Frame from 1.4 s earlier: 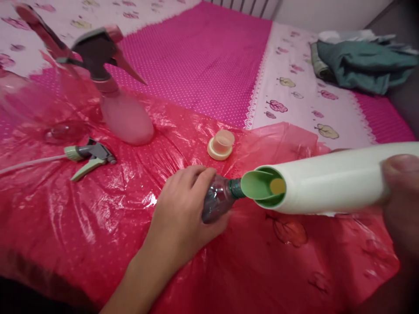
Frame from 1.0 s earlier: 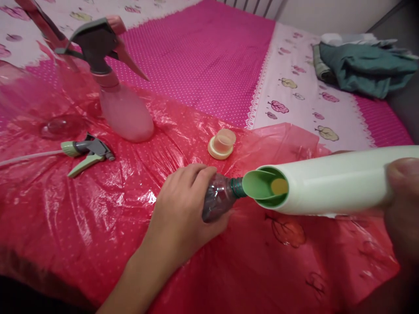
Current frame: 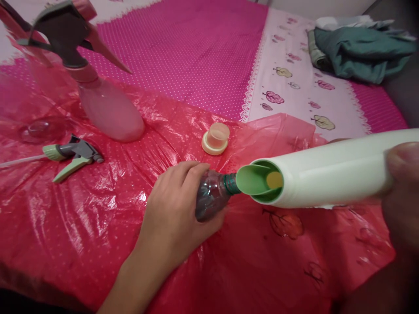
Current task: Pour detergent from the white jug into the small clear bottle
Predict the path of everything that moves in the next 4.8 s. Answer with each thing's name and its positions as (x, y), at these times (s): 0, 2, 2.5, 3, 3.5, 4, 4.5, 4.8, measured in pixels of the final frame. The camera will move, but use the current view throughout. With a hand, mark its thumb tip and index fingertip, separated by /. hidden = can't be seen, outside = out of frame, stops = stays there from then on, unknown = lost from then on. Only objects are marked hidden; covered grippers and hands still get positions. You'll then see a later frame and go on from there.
white detergent jug with green spout: (346, 172) (349, 158) (356, 159) (354, 161) (350, 162) stops
small clear green-tinted bottle: (211, 194) hidden hidden (196, 185) (197, 189) stops
right hand: (372, 149)/(341, 157) (393, 115)/(330, 133) (390, 116)/(329, 139) (379, 127)/(328, 144) (398, 125)/(332, 148) (395, 126)/(334, 148) (399, 124)/(332, 146) (395, 125)/(332, 145)

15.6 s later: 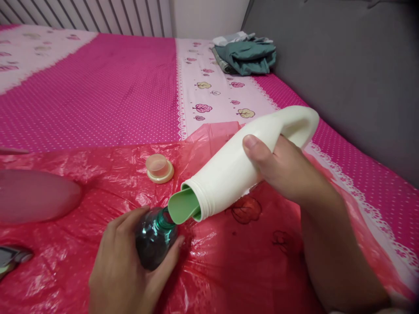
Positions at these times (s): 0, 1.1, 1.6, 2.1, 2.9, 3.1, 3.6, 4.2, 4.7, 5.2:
left hand: (179, 235)/(148, 208) (179, 234)/(149, 210) (178, 233)/(149, 209) (179, 233)/(149, 208) (178, 234)/(147, 208) (179, 238)/(149, 208) (164, 243)/(153, 209) (160, 251)/(155, 208) stops

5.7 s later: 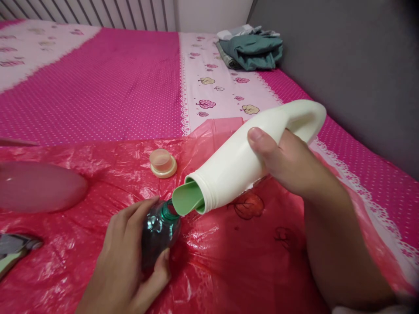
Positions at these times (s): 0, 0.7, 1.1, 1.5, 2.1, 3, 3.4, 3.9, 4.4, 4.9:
left hand: (164, 240)/(159, 201) (164, 240)/(158, 202) (166, 238)/(159, 200) (164, 238)/(160, 199) (177, 235)/(160, 199) (161, 245)/(157, 201) (156, 250)/(155, 201) (163, 241)/(158, 201) (175, 238)/(154, 201) (179, 233)/(155, 199)

